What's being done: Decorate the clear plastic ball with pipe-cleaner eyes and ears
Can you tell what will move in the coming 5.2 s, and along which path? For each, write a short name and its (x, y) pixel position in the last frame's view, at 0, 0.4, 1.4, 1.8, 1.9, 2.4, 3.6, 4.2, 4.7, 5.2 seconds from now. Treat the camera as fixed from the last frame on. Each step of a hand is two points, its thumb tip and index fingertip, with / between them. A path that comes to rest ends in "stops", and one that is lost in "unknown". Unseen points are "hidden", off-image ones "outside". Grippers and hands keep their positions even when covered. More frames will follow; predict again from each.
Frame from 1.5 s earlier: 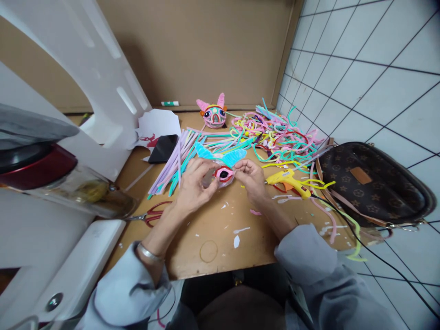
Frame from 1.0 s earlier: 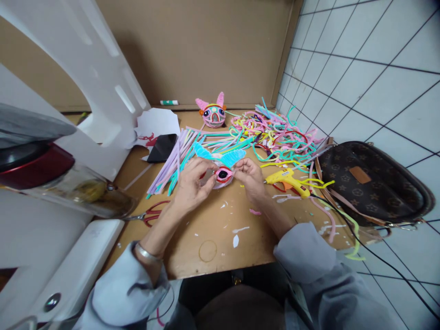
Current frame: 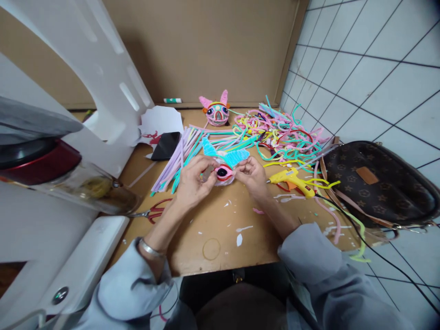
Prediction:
clear plastic ball with blue ears: (223, 171) (224, 169) (220, 165) (225, 178) (225, 181) stops
pink and red pipe-cleaner eyes: (220, 172) (220, 171) (215, 165) (219, 175) (219, 177) (219, 175) (224, 179) stops
left hand: (216, 172)/(219, 169) (218, 171)/(221, 165) (217, 165)/(199, 145) (218, 175)/(202, 155) (216, 177)/(203, 158) (213, 176)/(207, 165) (219, 178)/(221, 173) (219, 178)/(220, 172) (221, 177)/(222, 171) (221, 178)/(227, 173)
right hand: (232, 171)/(243, 165) (233, 171)/(245, 164) (234, 167)/(242, 158) (239, 176)/(246, 166) (240, 177)/(245, 168) (239, 176)/(244, 167) (238, 178)/(246, 168) stops

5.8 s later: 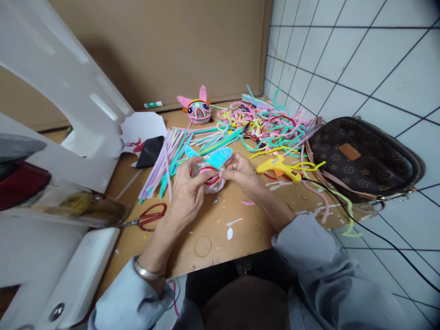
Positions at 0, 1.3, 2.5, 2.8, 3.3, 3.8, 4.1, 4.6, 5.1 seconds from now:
pink and red pipe-cleaner eyes: (210, 175) (209, 174) (204, 168) stops
yellow hot glue gun: (277, 167) (274, 167) (242, 153) (240, 155) (239, 155) (239, 155) (240, 156) (256, 158) (264, 170)
left hand: (203, 176)/(217, 174) (199, 180)/(215, 174) (193, 174)/(208, 166) stops
right hand: (219, 174)/(226, 163) (269, 168)/(276, 165) (240, 163)/(247, 156) (240, 164)/(246, 158) (241, 164)/(244, 160) (242, 165)/(244, 161) (241, 165)/(244, 163) (252, 166)/(263, 160) (243, 164)/(231, 156)

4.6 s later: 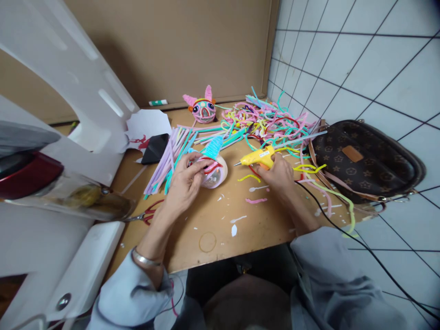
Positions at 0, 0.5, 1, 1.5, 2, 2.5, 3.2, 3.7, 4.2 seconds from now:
yellow hot glue gun: (261, 158) (271, 168) stops
left hand: (200, 170)/(213, 163) (201, 171)/(215, 164) (201, 171)/(216, 164) (207, 169)/(211, 153) (207, 170)/(209, 154) (205, 169)/(209, 156) (203, 170)/(204, 162) (205, 170)/(205, 171) (204, 170)/(208, 170)
right hand: (256, 165)/(266, 160) (249, 162)/(237, 154) (233, 166)/(220, 161) (230, 167)/(218, 164) (229, 169)/(216, 161) (228, 170)/(215, 164) (227, 173)/(212, 164) (221, 173)/(212, 170) (222, 171)/(213, 170)

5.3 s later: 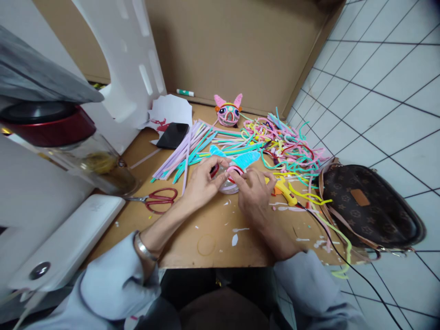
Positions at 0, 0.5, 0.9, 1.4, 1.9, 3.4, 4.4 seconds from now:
right hand: (241, 180)/(229, 171) (241, 179)/(232, 174) (241, 179)/(233, 175) (241, 180)/(231, 176) (242, 181)/(231, 174) (235, 177)/(237, 176) (235, 177)/(233, 174)

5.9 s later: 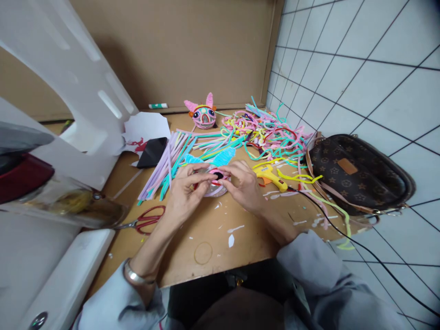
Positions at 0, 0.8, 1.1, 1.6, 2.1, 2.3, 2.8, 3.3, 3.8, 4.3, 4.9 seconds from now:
left hand: (210, 181)/(217, 179) (211, 180)/(217, 177) (210, 181)/(216, 178) (209, 180)/(216, 178) (210, 181)/(216, 179) (209, 181)/(216, 179) (208, 180)/(215, 178) (210, 180)/(217, 179) (209, 176)/(205, 169) (205, 178)/(208, 173) (206, 179)/(218, 176)
right hand: (218, 179)/(212, 171) (224, 176)/(221, 174) (228, 174)/(223, 175) (228, 173)/(220, 174) (226, 174)/(223, 175) (226, 173)/(224, 176) (228, 182)/(219, 177) (221, 173)/(220, 179) stops

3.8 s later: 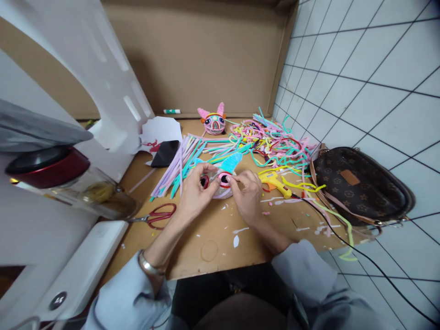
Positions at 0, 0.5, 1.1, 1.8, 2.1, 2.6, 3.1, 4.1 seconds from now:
left hand: (220, 177)/(216, 171) (215, 180)/(218, 175) (216, 180)/(228, 178) (216, 181)/(228, 178) (217, 181)/(229, 178) (215, 180)/(226, 178) stops
right hand: (228, 176)/(227, 182) (227, 177)/(227, 182) (229, 177)/(228, 182) (231, 177)/(228, 184) (231, 177)/(228, 184) (239, 189)/(227, 178) (235, 188)/(225, 179) (226, 178)/(232, 178)

